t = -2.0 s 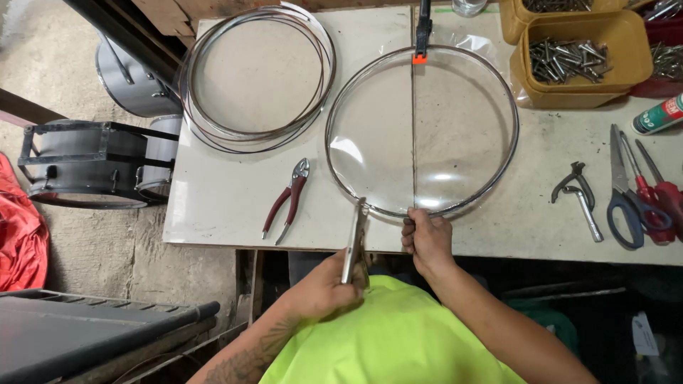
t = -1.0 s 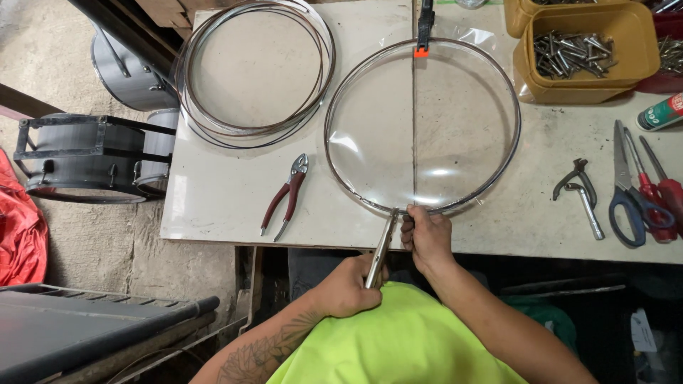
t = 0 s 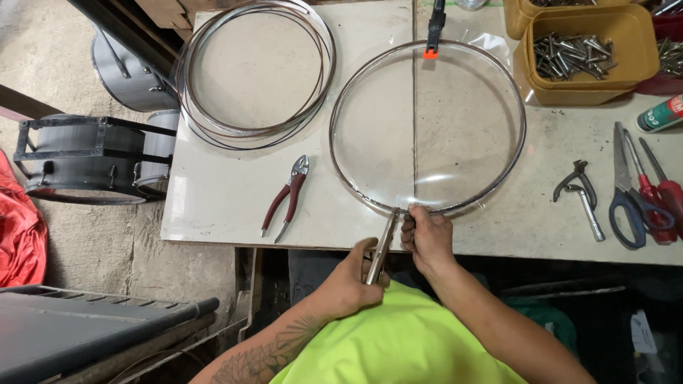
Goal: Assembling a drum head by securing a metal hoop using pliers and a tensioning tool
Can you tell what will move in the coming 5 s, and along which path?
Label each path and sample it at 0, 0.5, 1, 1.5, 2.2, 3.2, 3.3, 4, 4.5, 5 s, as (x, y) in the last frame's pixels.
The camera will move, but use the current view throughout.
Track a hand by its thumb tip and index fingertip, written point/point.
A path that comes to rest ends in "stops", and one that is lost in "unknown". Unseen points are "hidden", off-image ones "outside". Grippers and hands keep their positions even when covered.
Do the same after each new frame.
silver locking pliers: (381, 254) (385, 253) (384, 255) (384, 253) (376, 249) (364, 249) stops
left hand: (383, 292)/(379, 242) (383, 298)/(393, 268) (380, 298)/(391, 276) (381, 293)/(385, 283) (373, 287)/(375, 282) (361, 290)/(369, 278) (361, 290)/(369, 278) (359, 293)/(373, 270) (360, 290)/(371, 271) (359, 285)/(366, 277)
right hand: (410, 206)/(410, 218) (410, 206)/(406, 217) (410, 205)/(408, 219) (409, 207)/(409, 220) (413, 218)/(407, 222) (392, 204)/(392, 214) (389, 203)/(390, 216) (397, 203)/(395, 216) stops

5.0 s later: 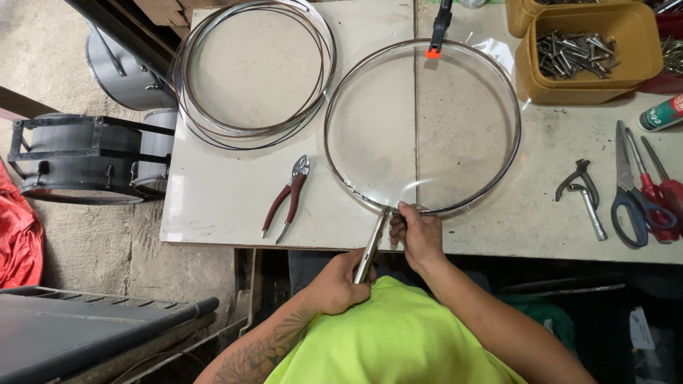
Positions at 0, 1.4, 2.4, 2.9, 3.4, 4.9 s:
metal hoop with clear drum head and clamp: (423, 127) (419, 122) (442, 124) (444, 106) stops
silver locking pliers: (370, 251) (375, 239) (397, 246) (392, 229) (392, 235) (388, 233)
red-handled pliers: (291, 191) (291, 191) (344, 219) stops
left hand: (363, 287)/(370, 278) (370, 246)/(367, 265) (351, 240)/(348, 244) (343, 248)/(366, 220) (350, 242)/(372, 222) (340, 240)/(342, 240)
right hand: (400, 203)/(398, 215) (336, 309)/(325, 302) (361, 312)/(351, 326) (343, 290)/(338, 302) (349, 280)/(359, 302) (332, 302)/(344, 303)

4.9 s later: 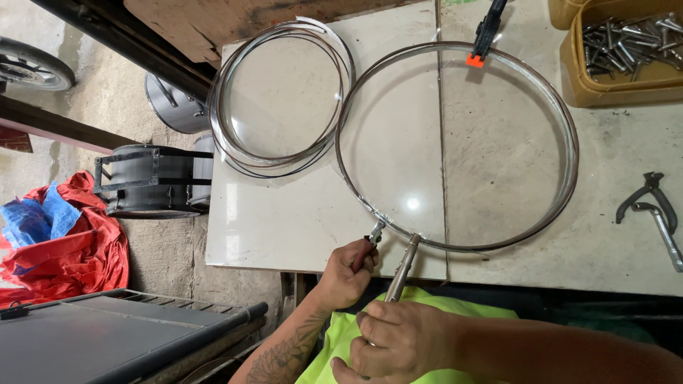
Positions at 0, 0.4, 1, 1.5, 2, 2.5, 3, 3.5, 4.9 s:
silver locking pliers: (399, 279) (399, 277) (396, 273) (397, 271) (395, 269) (395, 271) (393, 273) stops
red-handled pliers: (367, 249) (372, 248) (370, 248) (379, 247) (375, 247) (382, 252) (365, 250) (362, 245) (371, 251)
left hand: (362, 269)/(363, 271) (369, 268)/(377, 264) (361, 277)/(364, 277) (371, 271)/(389, 260) (365, 277)/(378, 270) (372, 276)/(369, 278) (352, 284)/(366, 280) (348, 281)/(358, 283) (354, 287)/(346, 283)
right hand: (341, 354)/(352, 357) (347, 341)/(336, 357) (352, 330)/(332, 349) (355, 328)/(332, 351) (348, 330)/(332, 347) (355, 327)/(335, 346) (359, 320)/(343, 337) (353, 318)/(343, 331) (353, 313)/(345, 329)

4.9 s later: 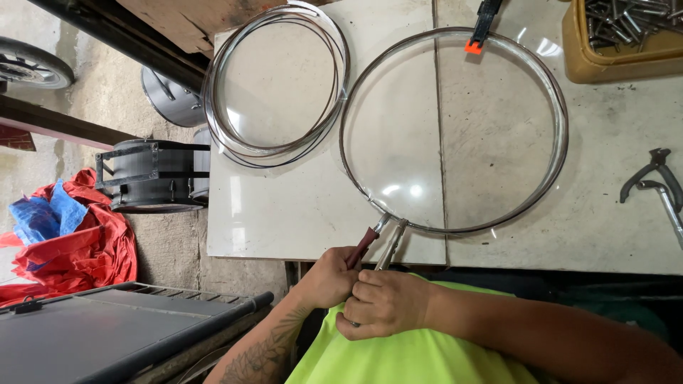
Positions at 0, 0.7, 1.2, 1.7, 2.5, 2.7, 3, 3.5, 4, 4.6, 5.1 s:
metal hoop with clear drum head and clamp: (454, 130) (452, 131) (451, 131) (450, 127) (437, 120) (439, 118) (437, 119) (438, 119) (444, 119) (447, 124) (449, 123)
silver locking pliers: (386, 257) (387, 258) (385, 257) (378, 259) (367, 249) (373, 256) (394, 262) (395, 261) (399, 256) (401, 249) (397, 256)
red-handled pliers: (367, 240) (342, 220) (336, 212) stops
left hand: (353, 277)/(344, 273) (334, 248)/(329, 237) (366, 295)/(380, 277) (381, 274)/(382, 287) (372, 263)/(374, 271) (386, 285)/(390, 276) (396, 300)/(405, 271) (397, 292)/(409, 273) (401, 284)/(414, 265) (404, 276)/(416, 266) (400, 281)/(409, 273)
right hand: (350, 302)/(343, 318) (349, 297)/(323, 330) (337, 324)/(318, 342) (448, 254)/(452, 249) (422, 204)/(430, 214) (422, 203)/(430, 213) (419, 203)/(428, 212) stops

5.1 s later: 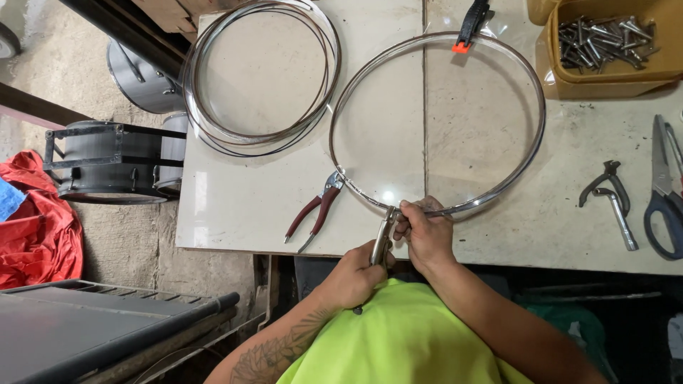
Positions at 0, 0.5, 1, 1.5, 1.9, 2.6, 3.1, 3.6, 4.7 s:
red-handled pliers: (320, 204) (320, 204) (320, 204) (320, 204) (320, 204) (320, 204) (322, 203) (318, 203) (350, 224)
left hand: (383, 273)/(390, 266) (380, 272)/(387, 270) (385, 265)/(384, 267) (381, 267)/(380, 269) (380, 265)/(377, 270) (387, 239)/(379, 250) (327, 228)/(297, 200) (318, 227)/(311, 224) (343, 252)/(360, 248)
right hand: (400, 201)/(410, 211) (402, 202)/(411, 211) (402, 202)/(412, 211) (402, 204)/(411, 213) (409, 227)/(407, 233) (337, 303)/(328, 299) (348, 291)/(351, 303) (365, 299)/(362, 313) (360, 336)/(357, 341)

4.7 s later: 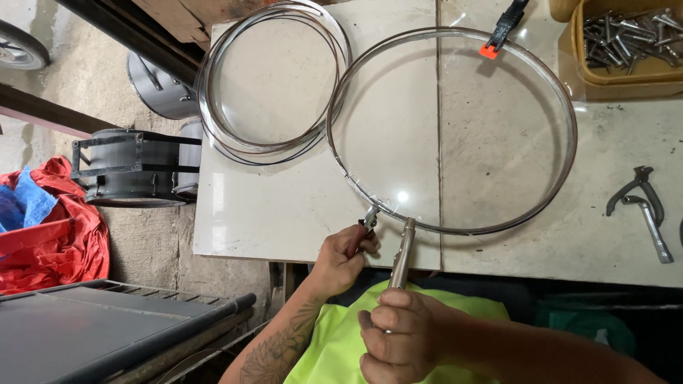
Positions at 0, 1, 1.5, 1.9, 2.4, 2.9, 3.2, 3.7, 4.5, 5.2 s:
silver locking pliers: (400, 267) (391, 262) (391, 265) (388, 265) (388, 264) (385, 258) (384, 258) (384, 257) (391, 265) (390, 259)
red-handled pliers: (362, 231) (358, 232) (364, 233) (358, 233) (367, 234) (365, 236) (358, 232) (346, 226) stops
left hand: (355, 260)/(372, 256) (354, 260)/(375, 245) (356, 259)/(370, 256) (351, 262)/(354, 264) (356, 263)/(379, 239) (354, 268)/(360, 268) (347, 268)/(361, 262) (333, 261)/(336, 260) (343, 252)/(356, 249) (337, 256)/(347, 253)
right hand: (372, 352)/(368, 357) (359, 324)/(357, 347) (355, 323)/(356, 352) (351, 313)/(354, 350) (352, 314)/(353, 349) (352, 304)/(350, 334) (356, 315)/(353, 331) (356, 305)/(355, 328) (360, 325)/(362, 348) (354, 302)/(358, 334)

